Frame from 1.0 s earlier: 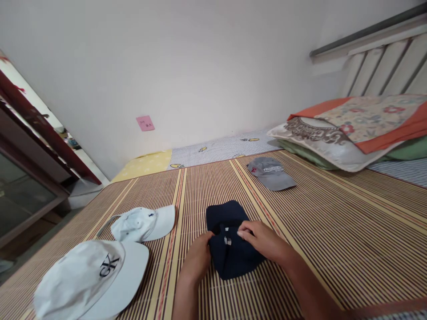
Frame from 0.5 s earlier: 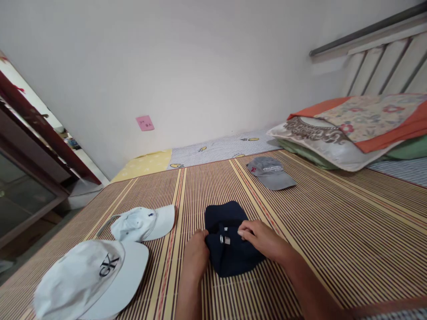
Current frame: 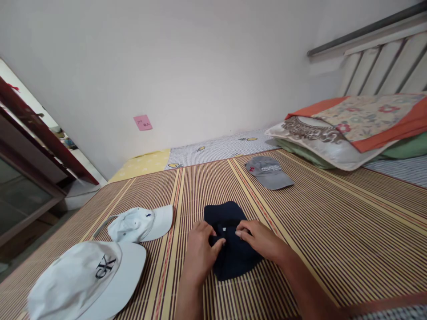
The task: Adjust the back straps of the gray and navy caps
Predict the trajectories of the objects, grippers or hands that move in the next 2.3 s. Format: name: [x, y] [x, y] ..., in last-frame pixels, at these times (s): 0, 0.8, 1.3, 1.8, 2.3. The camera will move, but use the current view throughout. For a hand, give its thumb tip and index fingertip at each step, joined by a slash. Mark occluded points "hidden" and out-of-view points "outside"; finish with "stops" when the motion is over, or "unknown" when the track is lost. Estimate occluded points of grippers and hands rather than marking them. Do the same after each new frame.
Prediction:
left hand: [221, 238]/[215, 240] [207, 242]/[213, 239] [214, 238]/[214, 242] [216, 238]/[214, 241] [220, 234]/[220, 239]
right hand: [238, 232]/[237, 236] [237, 233]/[237, 237] [231, 238]/[234, 238] [235, 245]/[230, 249] [233, 249]/[230, 247]

